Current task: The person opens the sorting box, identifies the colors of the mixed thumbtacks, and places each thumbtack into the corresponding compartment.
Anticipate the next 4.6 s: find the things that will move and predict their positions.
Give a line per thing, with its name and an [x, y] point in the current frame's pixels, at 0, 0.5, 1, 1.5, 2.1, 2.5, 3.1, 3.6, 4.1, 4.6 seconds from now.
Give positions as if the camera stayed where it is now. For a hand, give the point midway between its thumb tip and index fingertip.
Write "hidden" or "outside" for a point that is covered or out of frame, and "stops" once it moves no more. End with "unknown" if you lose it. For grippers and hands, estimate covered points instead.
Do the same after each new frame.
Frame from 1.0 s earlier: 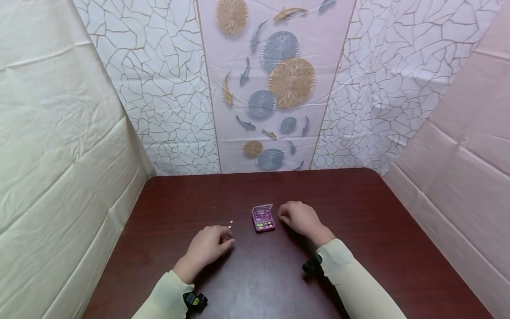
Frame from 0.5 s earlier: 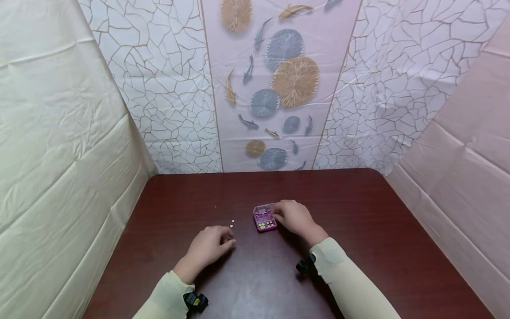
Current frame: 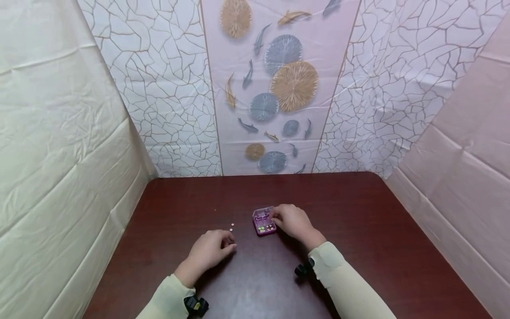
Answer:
right hand: [275, 218] [277, 218] [292, 215] [299, 224] [298, 225] [296, 224] [280, 217] [273, 217] [274, 219] [280, 219]

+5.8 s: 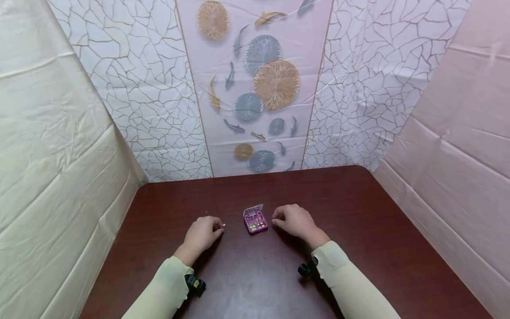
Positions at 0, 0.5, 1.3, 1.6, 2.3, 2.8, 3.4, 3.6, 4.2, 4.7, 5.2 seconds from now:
left hand: [229, 228] [231, 226] [247, 221] [249, 220] [253, 217] [253, 218] [253, 217] [250, 218] [236, 218] [230, 222] [230, 223]
right hand: [278, 220] [275, 222] [271, 224] [271, 225] stops

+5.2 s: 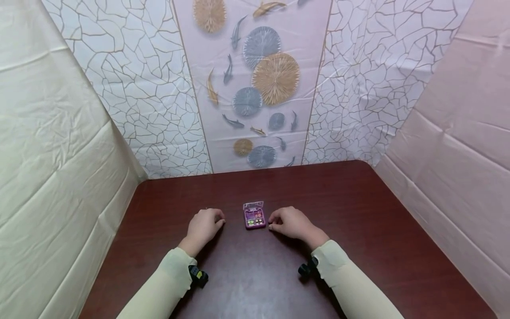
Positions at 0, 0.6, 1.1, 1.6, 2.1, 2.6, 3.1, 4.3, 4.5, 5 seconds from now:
left hand: [230, 219] [229, 219] [231, 219] [233, 218] [242, 214] [252, 214] [257, 214] [248, 204] stops

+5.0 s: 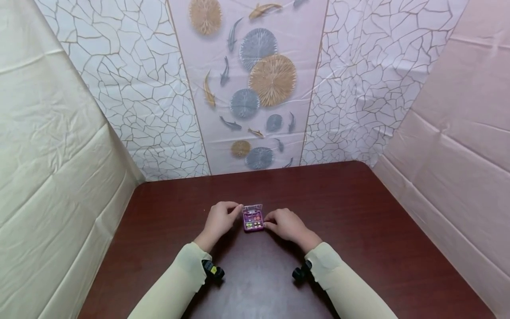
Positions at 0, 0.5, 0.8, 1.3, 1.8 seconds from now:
left hand: [248, 206] [248, 210] [248, 213] [249, 219] [250, 223]

